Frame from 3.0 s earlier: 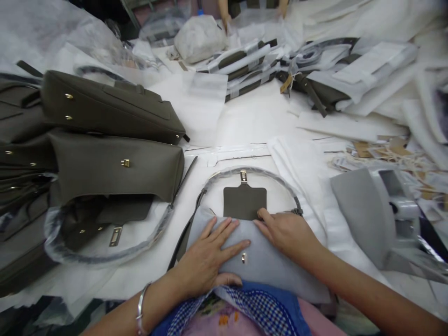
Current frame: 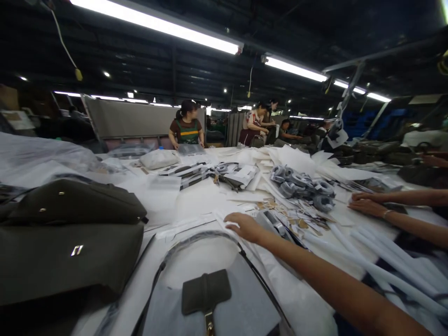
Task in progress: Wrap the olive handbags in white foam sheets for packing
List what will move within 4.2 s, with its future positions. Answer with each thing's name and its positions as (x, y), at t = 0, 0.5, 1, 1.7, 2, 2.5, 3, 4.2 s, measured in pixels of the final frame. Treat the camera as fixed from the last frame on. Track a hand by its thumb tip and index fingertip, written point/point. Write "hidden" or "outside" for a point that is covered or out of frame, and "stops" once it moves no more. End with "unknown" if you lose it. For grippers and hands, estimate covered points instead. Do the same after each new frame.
olive handbag with foam cover: (209, 308) (210, 311) (212, 315) (210, 318) stops
rectangular white foam pad: (248, 198) (248, 198) (236, 196) (197, 332) (197, 333) outside (208, 334) (201, 326)
right hand: (228, 229)/(225, 224) (243, 198)/(244, 193) (244, 204)/(239, 190) outside/(204, 331) outside/(204, 333) outside/(209, 330) outside/(226, 323) (225, 326)/(219, 323)

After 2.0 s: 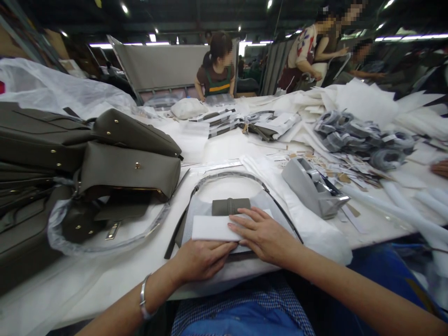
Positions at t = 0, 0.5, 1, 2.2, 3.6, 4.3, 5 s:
left hand: (222, 259)/(237, 248) (242, 249)/(240, 217) (242, 248)/(241, 219) (230, 230)/(234, 213) unknown
right hand: (242, 242)/(228, 228) (243, 244)/(232, 228) (248, 237)/(245, 226) (245, 225)/(240, 223) (444, 227)/(438, 212) outside outside

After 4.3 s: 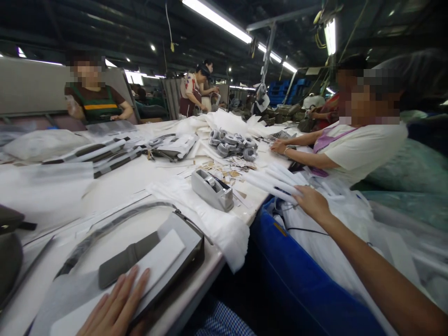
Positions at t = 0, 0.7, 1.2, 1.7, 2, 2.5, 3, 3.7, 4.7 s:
olive handbag with foam cover: (133, 275) (133, 275) (133, 275) (133, 279) (134, 282) (133, 285) (133, 285) (135, 281) (124, 294)
rectangular white foam pad: hidden hidden hidden hidden (134, 282) (130, 283) (130, 287) (131, 286) (115, 298)
long white foam strip: (280, 185) (314, 163) (286, 200) (271, 188) (196, 312) (173, 296) (159, 310) (184, 293) (182, 274)
right hand: (294, 193)/(294, 188) (310, 185)/(310, 186) (295, 217)/(293, 214) (291, 207)/(281, 199) (224, 290)/(214, 282) (165, 302)/(152, 302) (185, 269)/(163, 268) (210, 271)/(202, 261) (191, 275)/(193, 260)

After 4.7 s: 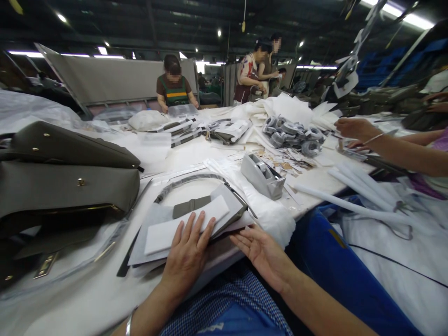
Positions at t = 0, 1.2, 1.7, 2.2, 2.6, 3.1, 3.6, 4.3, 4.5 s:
olive handbag with foam cover: (193, 226) (176, 213) (175, 212) (184, 216) (187, 219) (186, 220) stops
rectangular white foam pad: (188, 226) (172, 211) (168, 210) (180, 215) (187, 222) (184, 224) stops
long white foam strip: (237, 228) (236, 228) (216, 207) (230, 213) (230, 228) (218, 194) (211, 173) (203, 167) (206, 166)
left hand: (206, 240)/(213, 220) (185, 224)/(187, 201) (184, 221)/(186, 200) (190, 226)/(204, 209) (198, 233)/(213, 219) unknown
right hand: (242, 233)/(243, 223) (245, 229)/(235, 225) (208, 229)/(204, 215) (237, 204)/(233, 199) (218, 172)/(212, 168) unknown

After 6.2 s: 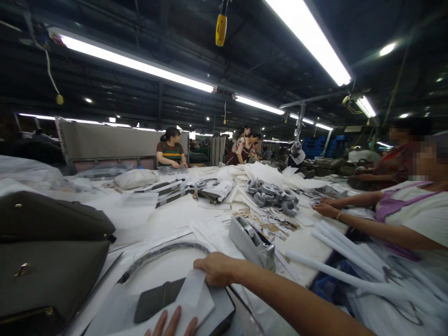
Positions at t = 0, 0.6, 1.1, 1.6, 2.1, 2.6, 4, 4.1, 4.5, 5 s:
long white foam strip: (195, 291) (209, 264) (205, 299) (205, 327) (207, 330) outside outside outside outside outside
right hand: (207, 278)/(198, 275) (200, 262)/(195, 273) (211, 299)/(192, 290) (207, 329)/(189, 316) outside outside outside outside outside outside

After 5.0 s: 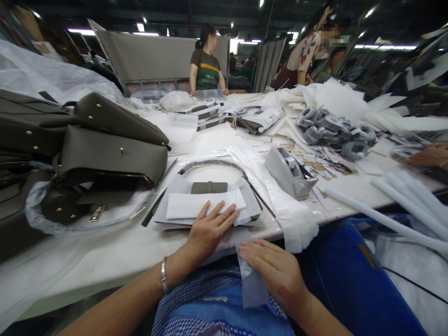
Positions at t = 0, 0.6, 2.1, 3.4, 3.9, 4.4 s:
rectangular white foam pad: (205, 204) (202, 206) (195, 204) hidden (197, 202) (195, 204)
long white foam strip: (247, 257) (242, 208) (235, 205) hidden (236, 201) (236, 201)
left hand: (227, 224)/(239, 213) (228, 222)/(234, 217) (220, 217)/(236, 206) unknown
right hand: (257, 258)/(240, 254) (242, 199)/(231, 199) (227, 187)/(226, 174) (324, 162)/(321, 171) (318, 189)/(315, 196) (318, 196)/(309, 195)

